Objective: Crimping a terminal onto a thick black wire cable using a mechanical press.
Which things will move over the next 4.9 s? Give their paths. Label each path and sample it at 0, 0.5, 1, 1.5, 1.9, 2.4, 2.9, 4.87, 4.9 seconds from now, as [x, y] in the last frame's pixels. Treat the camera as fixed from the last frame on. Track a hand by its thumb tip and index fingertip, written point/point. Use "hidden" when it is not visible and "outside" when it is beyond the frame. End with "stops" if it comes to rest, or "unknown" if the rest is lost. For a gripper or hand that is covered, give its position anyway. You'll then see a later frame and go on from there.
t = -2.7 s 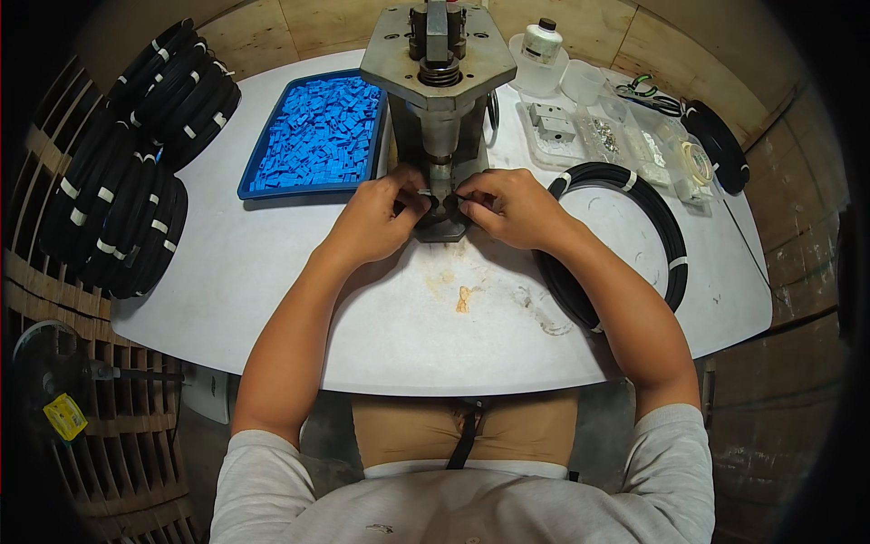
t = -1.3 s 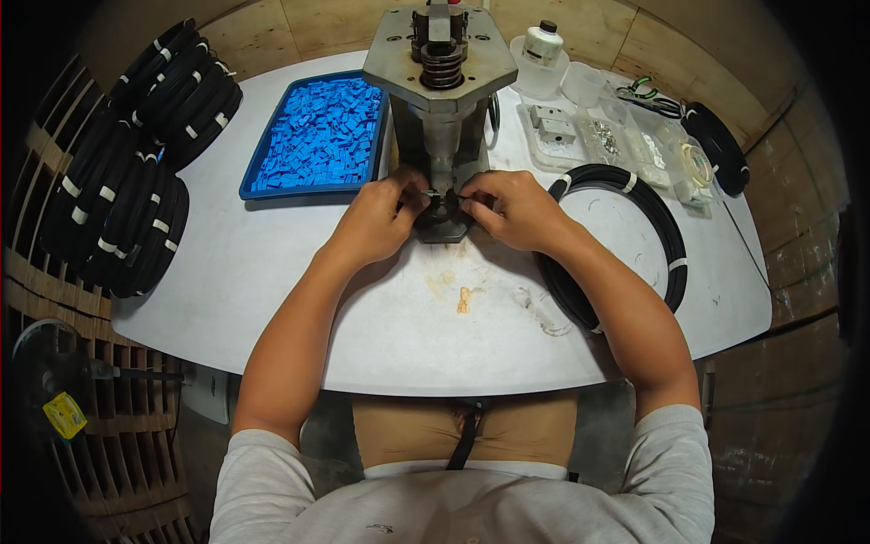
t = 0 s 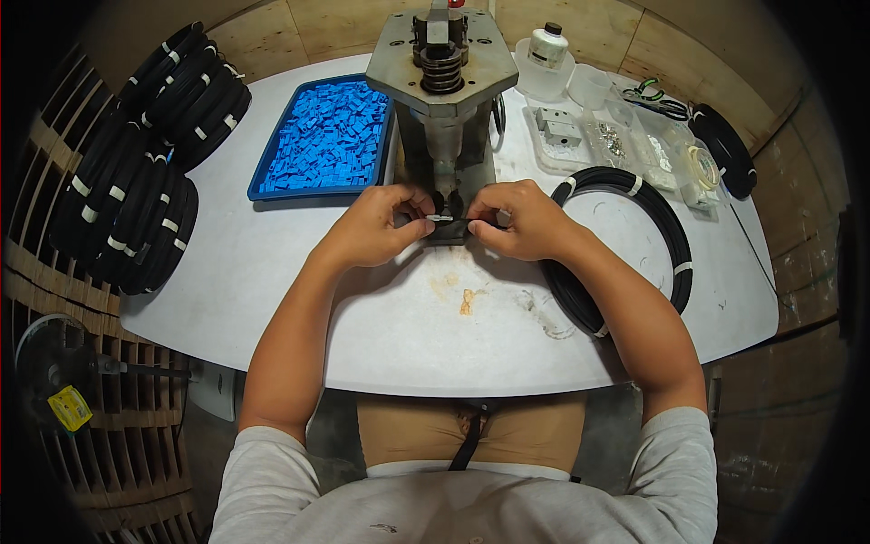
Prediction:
small silver metal terminal: [440, 218] [441, 217] [438, 219] [440, 219] [440, 217] [441, 213] [438, 194] [430, 192] [430, 192]
left hand: [429, 226]/[427, 213] [432, 227]/[426, 216] [428, 230]/[426, 215] [428, 231]/[426, 218] [430, 229]/[425, 217] [430, 220]/[425, 212] [424, 200]/[425, 194] stops
right hand: [477, 226]/[478, 220] [476, 224]/[474, 218] [476, 230]/[478, 222] [476, 228]/[479, 223] [476, 225]/[476, 221] [472, 221]/[470, 216] [476, 205]/[472, 197] stops

